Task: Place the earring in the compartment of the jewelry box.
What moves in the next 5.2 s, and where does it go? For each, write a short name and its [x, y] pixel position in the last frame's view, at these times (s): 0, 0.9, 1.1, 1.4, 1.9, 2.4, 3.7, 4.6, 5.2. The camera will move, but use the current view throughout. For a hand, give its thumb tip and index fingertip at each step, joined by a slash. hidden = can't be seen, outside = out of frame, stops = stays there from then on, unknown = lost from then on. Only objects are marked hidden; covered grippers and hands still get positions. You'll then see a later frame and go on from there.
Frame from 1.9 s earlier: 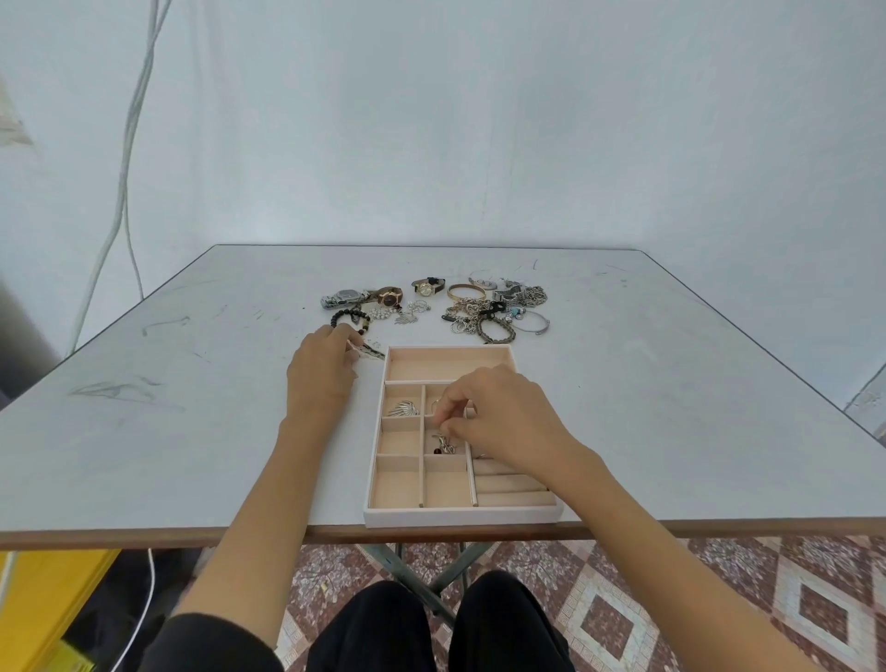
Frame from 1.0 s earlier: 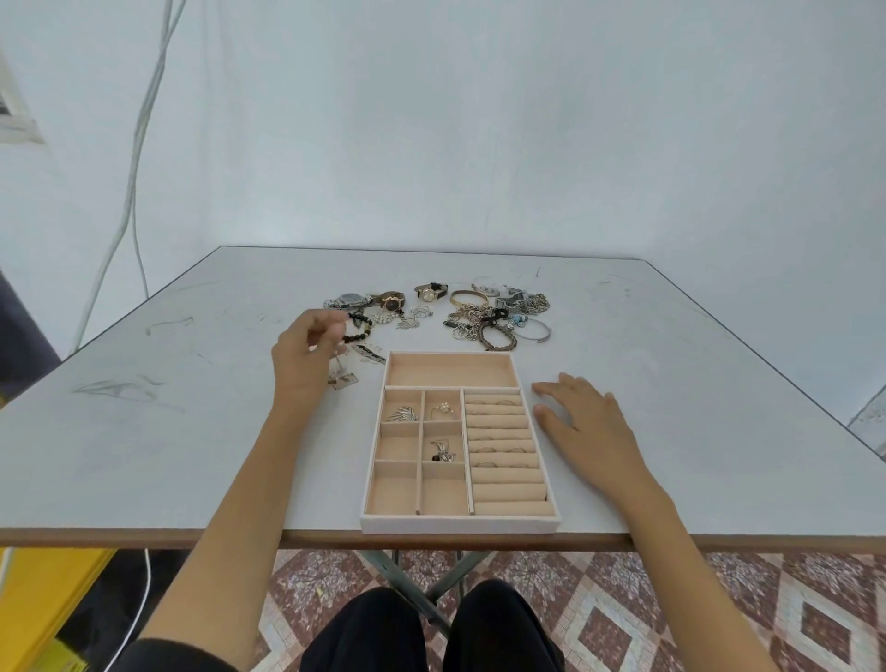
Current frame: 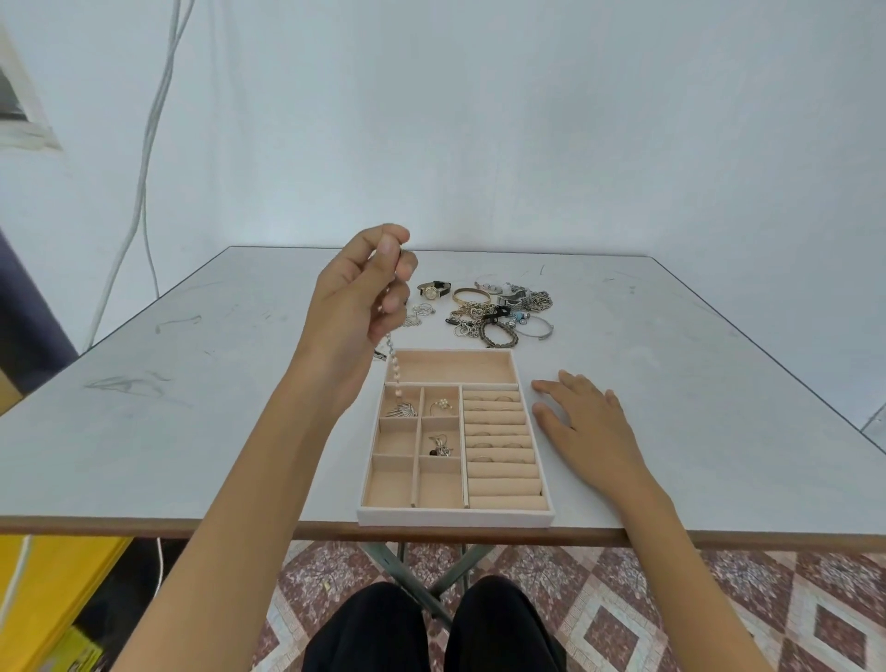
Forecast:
pearl strand earring with black clover: [393, 355] [400, 424] [397, 431] [397, 436] [403, 438] [403, 442] [397, 444] stops
left hand: [392, 238]/[407, 242] [406, 368]/[418, 371] [403, 385]/[412, 390] [402, 409]/[406, 412] [412, 426]/[415, 416] [411, 419]/[413, 411] [364, 375]/[368, 376] [402, 328]/[412, 328] [396, 322]/[404, 323]
right hand: [540, 401]/[533, 377] [541, 401]/[533, 377] [541, 401]/[533, 377] [540, 402]/[531, 378] [540, 402]/[533, 377] [540, 402]/[533, 378] [539, 402]/[532, 378] [510, 303]/[507, 309] [421, 307]/[411, 298]

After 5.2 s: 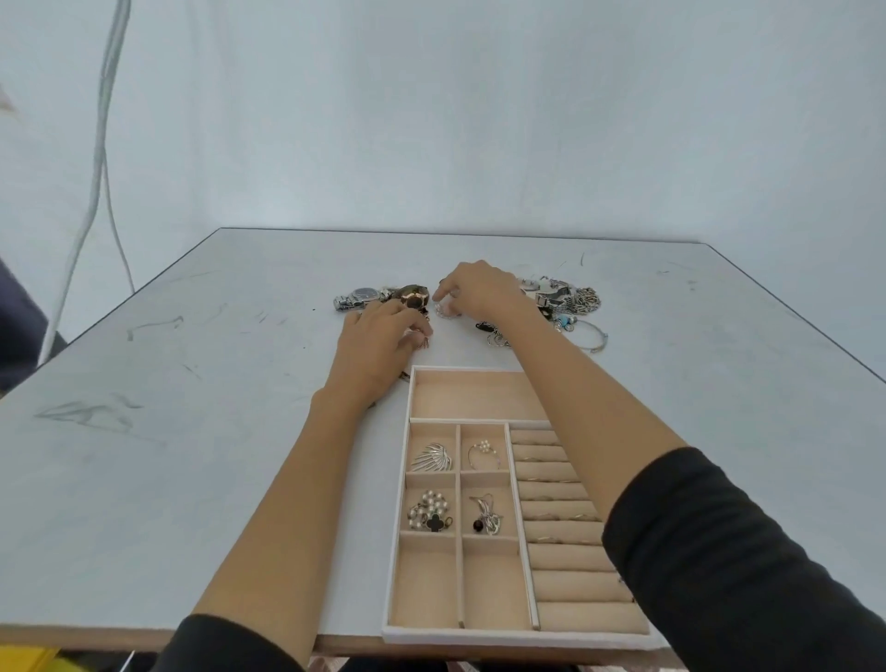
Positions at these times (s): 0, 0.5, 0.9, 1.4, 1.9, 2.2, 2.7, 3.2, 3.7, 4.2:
silver wing earring: hidden [410, 323] [406, 318] [401, 315] [406, 320] [412, 342] [431, 440] [441, 469] [431, 461] [425, 452]
thin hoop earring with pearl flower: [448, 309] [449, 304] [455, 301] [479, 296] [497, 307] [497, 346] [485, 446] [501, 557] [492, 594] [490, 589]
left hand: [418, 330]/[427, 330] [399, 308]/[411, 313] [396, 306]/[406, 310] [386, 303]/[398, 297] [390, 314]/[400, 306] [407, 335]/[411, 323] [432, 426]/[432, 418] [435, 463]/[434, 455] [425, 454]/[425, 444] [422, 447]/[420, 444]
right hand: [445, 308]/[433, 296] [455, 296]/[450, 292] [471, 295]/[467, 290] [493, 294]/[482, 285] [503, 299]/[495, 291] [501, 336]/[494, 324] [493, 425]/[481, 413] [500, 529]/[494, 522] [475, 561]/[470, 555] [475, 552]/[468, 552]

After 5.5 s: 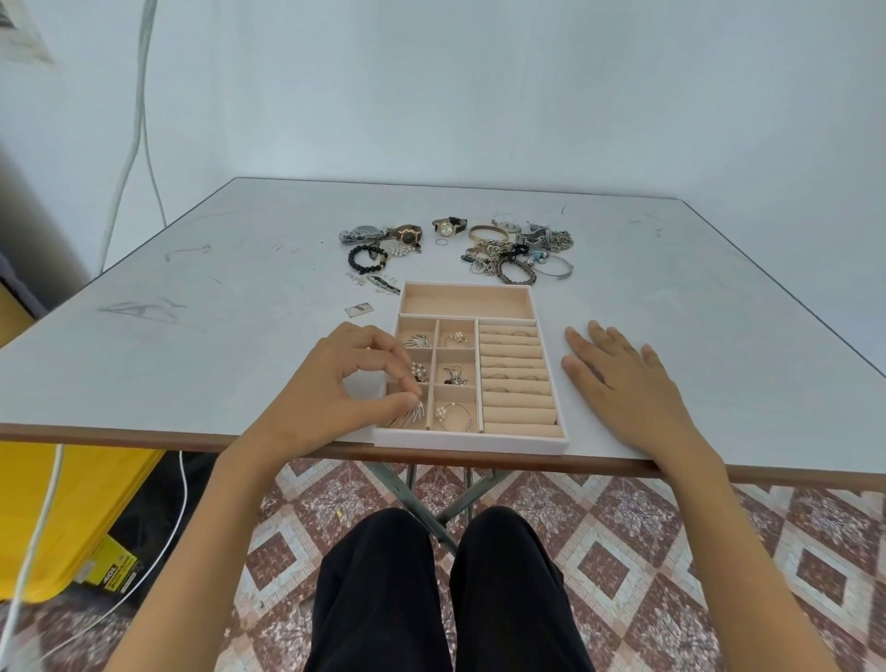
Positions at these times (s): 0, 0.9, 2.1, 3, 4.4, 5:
pearl strand earring with black clover: hidden hidden [405, 245] [406, 254] [369, 191] [382, 202]
thick metal hoop earring: hidden hidden hidden [482, 268] [478, 264] [536, 258]
left hand: [421, 397]/[420, 394] [425, 419]/[421, 403] [384, 266]/[400, 257] [392, 248]/[399, 245] [351, 177]/[375, 191] [376, 182]/[380, 188]
right hand: [570, 358]/[569, 323] [570, 358]/[568, 325] [570, 356]/[566, 323] [571, 351]/[564, 324] [482, 255]/[471, 255] [543, 251]/[536, 249]

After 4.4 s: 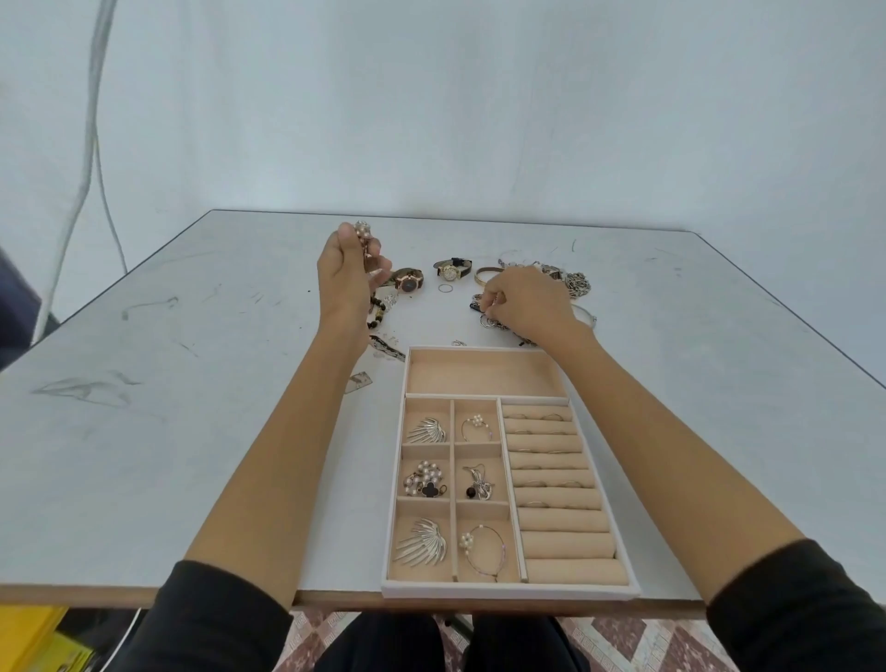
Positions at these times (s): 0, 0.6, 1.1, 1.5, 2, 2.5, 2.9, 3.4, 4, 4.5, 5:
pearl strand earring with black clover: [365, 241] [381, 254] [405, 263] [449, 346] [466, 446] [474, 473] [477, 478] [481, 485] [488, 486] [478, 482] [478, 482]
thick metal hoop earring: [489, 316] [564, 321] [612, 420] [606, 427] [605, 429] [606, 434] [606, 435] [604, 438] [604, 439] [602, 438] [598, 432]
left hand: [345, 226]/[373, 242] [375, 232]/[380, 240] [401, 249]/[407, 246] [435, 326]/[444, 319] [475, 423]/[477, 408] [485, 454]/[494, 444] [497, 443]/[503, 433] [500, 464]/[504, 453] [496, 474]/[497, 474] [429, 407]/[437, 399] [374, 410]/[363, 369]
right hand: [494, 307]/[481, 307] [574, 315]/[565, 311] [621, 416]/[613, 413] [616, 420]/[608, 420] [617, 425]/[608, 423] [615, 430]/[607, 425] [614, 431]/[607, 427] [613, 433]/[606, 428] [612, 432]/[604, 427] [611, 433]/[603, 426] [602, 428]/[600, 425]

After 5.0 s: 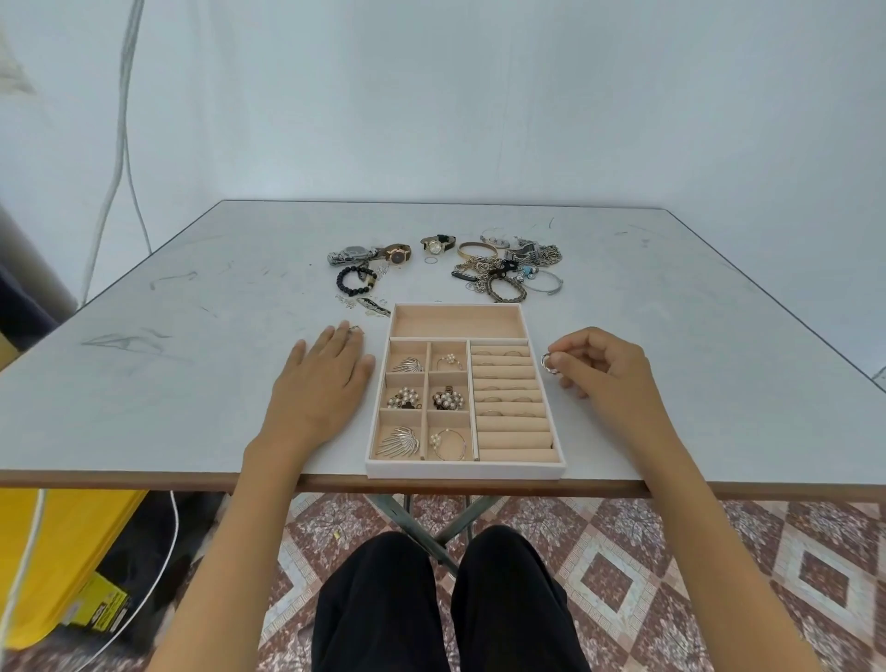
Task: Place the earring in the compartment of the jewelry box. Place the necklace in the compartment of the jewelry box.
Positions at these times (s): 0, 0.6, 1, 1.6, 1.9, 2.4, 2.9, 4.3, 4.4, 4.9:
thick metal hoop earring: [550, 363] [438, 444] [450, 440] stops
silver chain with dark bar: [465, 276] [465, 276] [465, 276] [465, 276] [465, 276] [465, 276] [465, 277] [434, 220] stops
left hand: [365, 353]/[356, 323] [359, 351]/[356, 322] [359, 351]/[357, 321] [358, 351]/[357, 322] [358, 351]/[357, 321] [411, 281]/[420, 278] [456, 277]/[465, 270] [430, 197]/[435, 200] stops
right hand: [552, 358]/[550, 356] [429, 434]/[427, 429] [447, 420]/[441, 424] [496, 368]/[490, 339] [568, 375]/[549, 350] [567, 382]/[546, 363] [561, 375]/[541, 365] [497, 248]/[483, 250] [489, 260]/[482, 256] [486, 243]/[483, 243]

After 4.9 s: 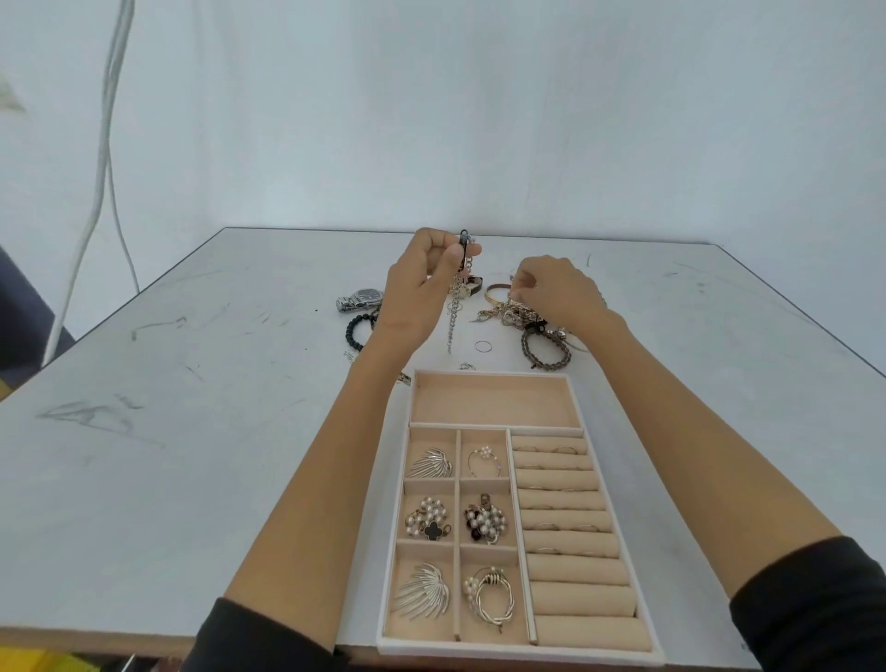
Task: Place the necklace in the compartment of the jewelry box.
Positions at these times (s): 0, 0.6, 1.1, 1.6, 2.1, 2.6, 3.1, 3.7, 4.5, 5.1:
silver chain with dark bar: [461, 274] [456, 274] [441, 260] [405, 258] [441, 327] [433, 405] [440, 432] [441, 448] [429, 446] [429, 446]
gold long-link chain: [515, 301] [512, 254] [554, 191] [596, 253] [573, 366] [555, 373] [566, 378] [565, 380] [536, 367] [492, 400]
left hand: [455, 244]/[462, 248] [452, 243]/[459, 248] [432, 228]/[439, 232] [395, 216]/[404, 223] [430, 258]/[470, 251] [434, 348]/[454, 356] [440, 396]/[459, 407] [452, 436]/[452, 445] [381, 422]/[386, 401] [375, 434]/[370, 389]
right hand: [521, 291]/[517, 291] [526, 203]/[526, 206] [566, 115]/[564, 123] [597, 165]/[604, 176] [576, 262]/[584, 270] [557, 259]/[567, 266] [568, 260]/[580, 268] [568, 265]/[579, 272] [535, 260]/[544, 266] [480, 318]/[480, 323]

